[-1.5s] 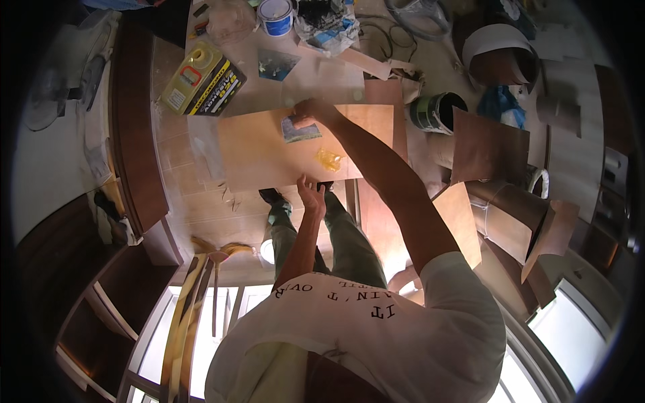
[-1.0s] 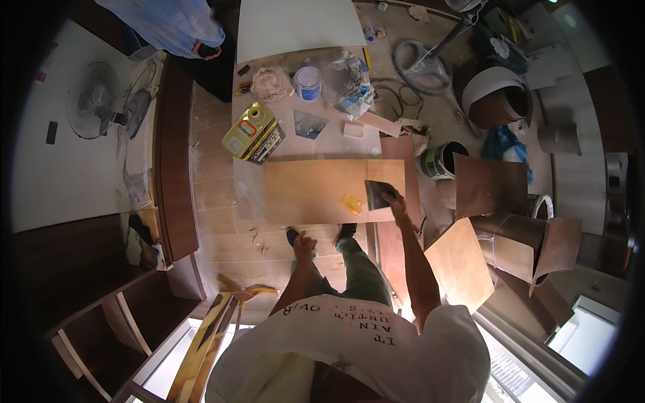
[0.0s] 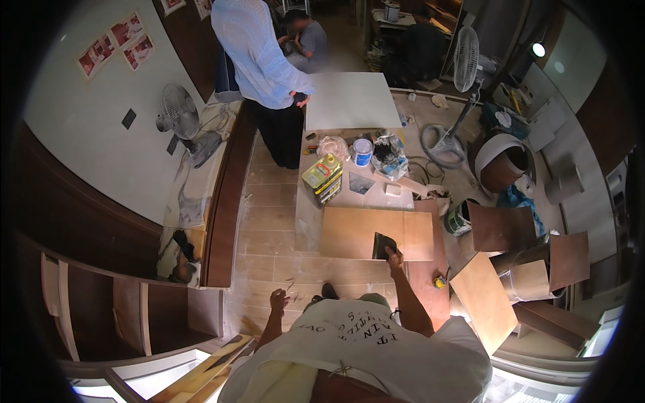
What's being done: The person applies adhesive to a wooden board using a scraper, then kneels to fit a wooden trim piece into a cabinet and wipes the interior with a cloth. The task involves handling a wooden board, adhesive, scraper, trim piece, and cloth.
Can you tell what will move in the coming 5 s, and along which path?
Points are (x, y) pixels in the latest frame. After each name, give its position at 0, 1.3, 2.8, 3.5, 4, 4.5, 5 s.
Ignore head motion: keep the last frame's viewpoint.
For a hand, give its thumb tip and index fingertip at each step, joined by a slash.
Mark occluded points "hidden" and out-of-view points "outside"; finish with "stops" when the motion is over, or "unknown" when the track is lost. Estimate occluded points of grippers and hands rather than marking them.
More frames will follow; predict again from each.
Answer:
dark flat adhesive scraper: (384, 246) (428, 284) (391, 262) (409, 251) (415, 261) (417, 255) (423, 254)
left hand: (285, 290)/(282, 287) (323, 222)/(309, 214) (323, 251)/(321, 247) (327, 257)/(323, 255) (328, 262)/(319, 257) stops
right hand: (385, 247)/(387, 245) (416, 296)/(430, 289) (396, 267)/(388, 260) (418, 255)/(410, 247) (420, 266)/(416, 259) (426, 260)/(419, 253) (432, 262)/(424, 253)

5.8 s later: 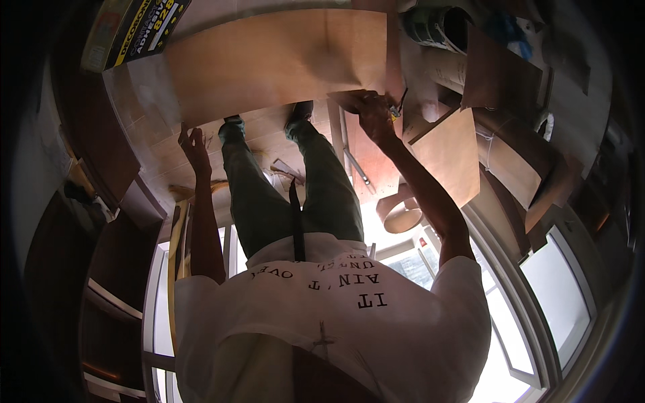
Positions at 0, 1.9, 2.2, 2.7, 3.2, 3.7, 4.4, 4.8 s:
dark flat adhesive scraper: (349, 101) (373, 104) (342, 86) (293, 107) (337, 114) (350, 137) (363, 124) (353, 125)
left hand: (198, 129)/(184, 123) (208, 125)/(185, 126) (204, 123)/(186, 122) (200, 139)/(187, 136) (174, 146)/(170, 136) (188, 163)/(188, 157) (258, 150)/(256, 138) (223, 142)/(224, 137)
right hand: (366, 105)/(355, 95) (387, 108)/(371, 97) (357, 93)/(348, 83) (307, 119)/(287, 102) (328, 121)/(335, 106) (347, 136)/(351, 131) (360, 126)/(361, 121) (355, 121)/(356, 116)

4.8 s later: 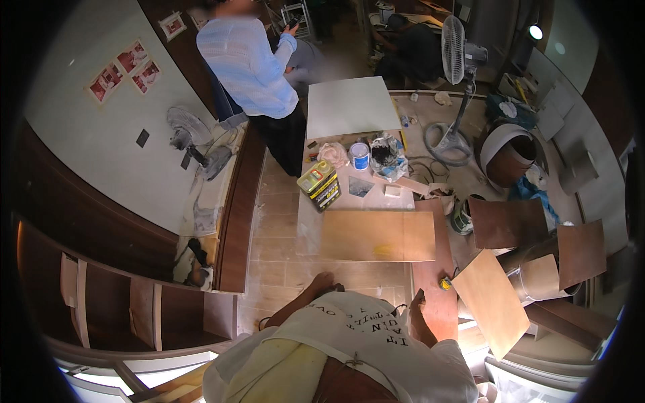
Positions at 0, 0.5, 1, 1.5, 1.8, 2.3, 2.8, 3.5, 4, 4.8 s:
dark flat adhesive scraper: (419, 295) (418, 288) (416, 289) (416, 291) (417, 289) (408, 285) (411, 281) hidden hidden (414, 284)
left hand: (334, 277)/(335, 278) (331, 273)/(331, 279) (330, 281)/(328, 282) (328, 278)/(329, 285) (329, 279)/(330, 284) (321, 287)/(322, 290) (331, 268)/(331, 265) (423, 315)/(447, 317) (381, 333)/(388, 336) (329, 288)/(332, 283)
right hand: (420, 291)/(422, 290) (417, 288)/(419, 287) (414, 287)/(416, 287) (414, 286)/(416, 286) (414, 285)/(416, 285) (405, 281)/(408, 281) (408, 278)/(411, 279) stops

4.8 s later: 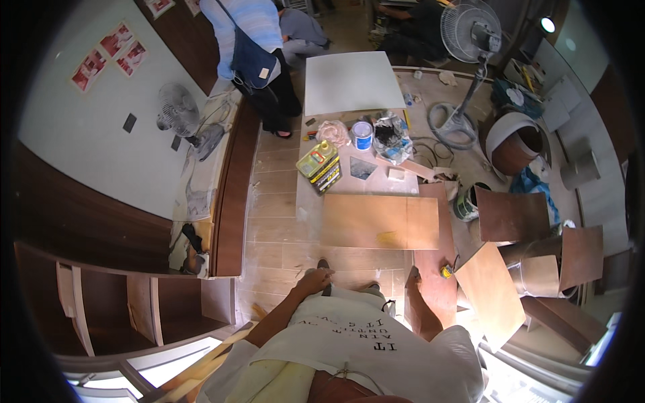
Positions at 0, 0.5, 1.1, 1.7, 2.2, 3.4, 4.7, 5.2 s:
dark flat adhesive scraper: (414, 272) (396, 261) (401, 255) (385, 238) (379, 244) (363, 234) (344, 252) (340, 241)
left hand: (330, 279)/(332, 274) (313, 232)/(314, 228) (310, 241)/(311, 238) (324, 245)/(321, 245) (321, 246)/(321, 245) (321, 246)/(323, 243) (310, 253)/(312, 251) (302, 254)/(305, 257)
right hand: (409, 268)/(413, 268) (398, 260)/(399, 258) (399, 258)/(404, 257) (382, 243)/(385, 236) (384, 252)/(376, 244) (362, 241)/(362, 234) (334, 256)/(333, 245) (333, 248)/(333, 232)

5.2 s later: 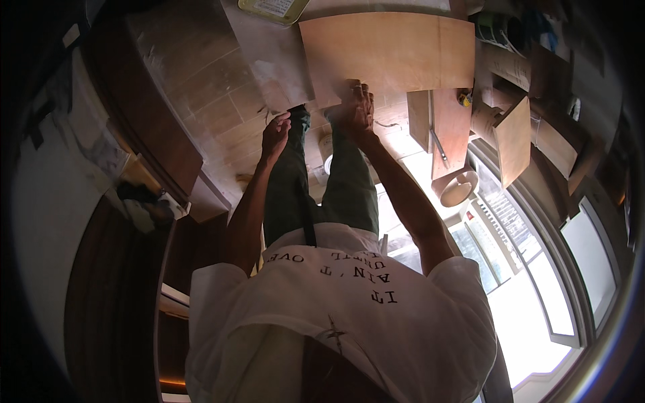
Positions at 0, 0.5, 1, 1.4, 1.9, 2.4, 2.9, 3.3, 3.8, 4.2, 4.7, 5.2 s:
dark flat adhesive scraper: (352, 90) (306, 89) (351, 84) (307, 118) (358, 69) (299, 85) (338, 71) (316, 110) (335, 85) (352, 78) (424, 74) (420, 60)
left hand: (288, 119)/(288, 115) (281, 132)/(281, 128) (275, 131)/(276, 127) (281, 134)/(282, 129) (282, 135)/(283, 130) (284, 132)/(286, 127) (287, 138)/(288, 133) (318, 140)/(318, 135) (346, 140)/(345, 135) (341, 139)/(338, 133) (352, 133)/(351, 128) (344, 132)/(344, 128)
right hand: (343, 103)/(337, 79) (312, 99)/(307, 85) (351, 93)/(344, 78) (323, 122)/(311, 111) (354, 84)/(350, 63) (308, 92)/(301, 80) (345, 85)/(336, 67) (325, 116)/(316, 108) (344, 90)/(332, 90) (365, 79)/(354, 83) (434, 79)/(420, 77) (422, 71)/(420, 59)

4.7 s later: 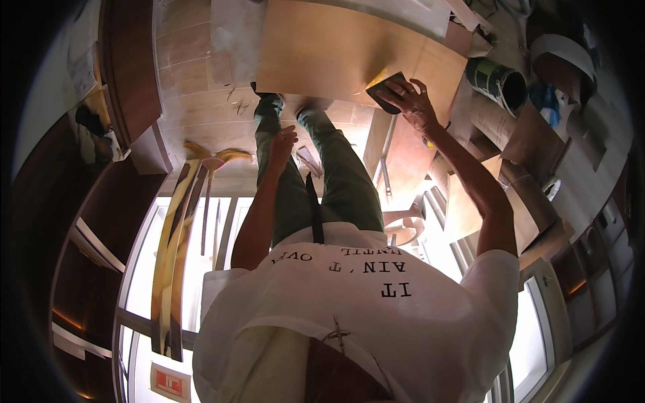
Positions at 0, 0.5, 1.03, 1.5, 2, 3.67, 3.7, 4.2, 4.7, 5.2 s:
dark flat adhesive scraper: (387, 92) (388, 77) (294, 54) (313, 75) (374, 90) (457, 91) (457, 93) (394, 46) (373, 52) (427, 101)
left hand: (293, 132)/(295, 128) (285, 128)/(288, 125) (251, 127)/(254, 123) (232, 130)/(235, 124) (278, 144)/(279, 137) (280, 147)/(280, 141) (279, 147)/(279, 140) (252, 138)/(255, 134) (220, 119)/(224, 113) (249, 151)/(250, 144)
right hand: (397, 101)/(380, 93) (386, 88)/(389, 75) (296, 72)/(297, 52) (319, 84)/(304, 80) (383, 99)/(367, 101) (452, 101)/(455, 94) (455, 100)/(457, 96) (392, 57)/(399, 53) (384, 64)/(365, 54) (437, 113)/(423, 101)

